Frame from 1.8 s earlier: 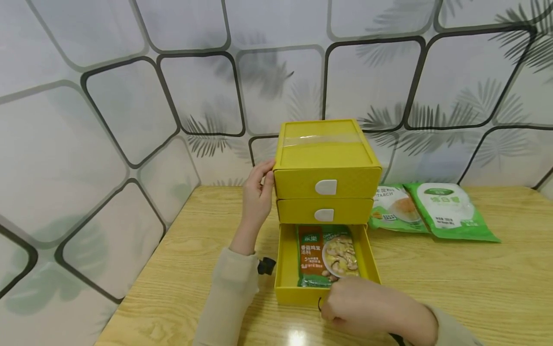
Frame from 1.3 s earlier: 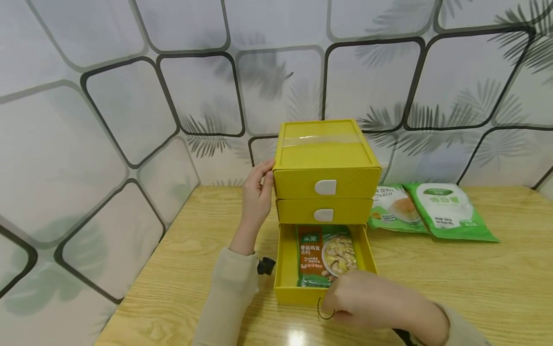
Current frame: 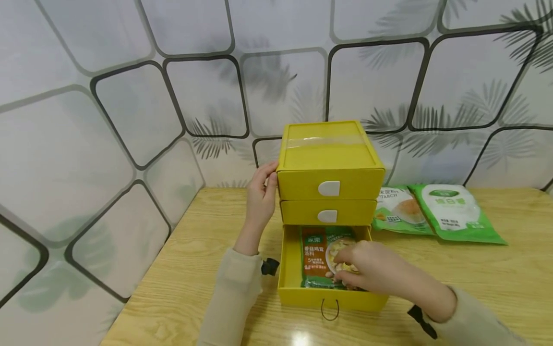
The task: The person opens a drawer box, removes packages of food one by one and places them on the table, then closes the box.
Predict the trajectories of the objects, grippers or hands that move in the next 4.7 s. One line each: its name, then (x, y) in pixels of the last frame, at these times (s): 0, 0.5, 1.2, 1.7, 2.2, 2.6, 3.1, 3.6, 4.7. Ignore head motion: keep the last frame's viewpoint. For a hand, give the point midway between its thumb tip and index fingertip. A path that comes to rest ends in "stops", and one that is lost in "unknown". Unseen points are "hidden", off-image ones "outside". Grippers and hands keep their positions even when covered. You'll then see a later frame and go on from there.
green and brown soup mix packet: (330, 258) (330, 258) (329, 258) (319, 257) (314, 257) (314, 253) (314, 253) (316, 251) (337, 259)
right hand: (332, 274) (341, 272) (343, 282) (337, 280) (329, 265) (339, 239) (330, 245) (335, 241) (360, 251)

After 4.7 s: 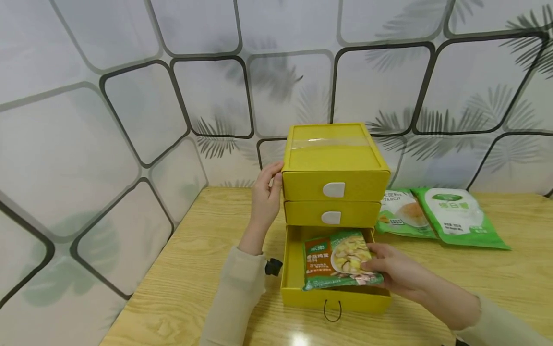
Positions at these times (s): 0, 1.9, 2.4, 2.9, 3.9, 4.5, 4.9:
green and brown soup mix packet: (340, 260) hidden hidden (428, 279) (424, 286) stops

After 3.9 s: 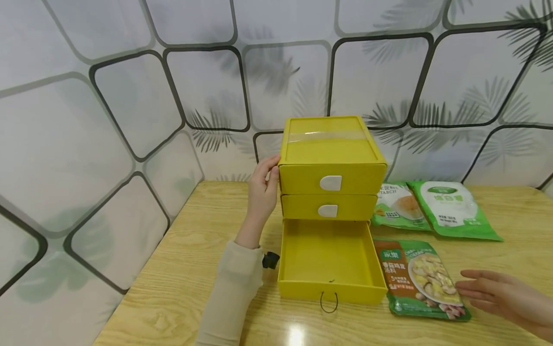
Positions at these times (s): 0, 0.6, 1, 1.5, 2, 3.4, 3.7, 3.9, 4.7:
green and brown soup mix packet: (419, 279) (419, 279) (418, 277) (417, 272) (414, 266) stops
right hand: (464, 277) (412, 275) (392, 294) (392, 291) (389, 279) (374, 216) (371, 212) (372, 222) (340, 279)

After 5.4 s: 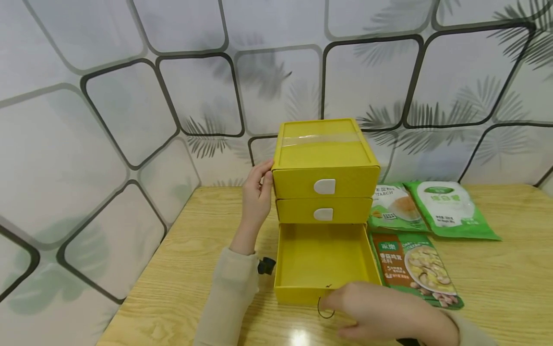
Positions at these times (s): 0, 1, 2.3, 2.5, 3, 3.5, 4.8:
yellow drawer with black loop handle: (326, 272) (326, 270) (324, 246) (324, 243) (323, 238) (323, 235) (322, 234)
right hand: (325, 324) (324, 318) (315, 261) (314, 256) (315, 250) (316, 248) unknown

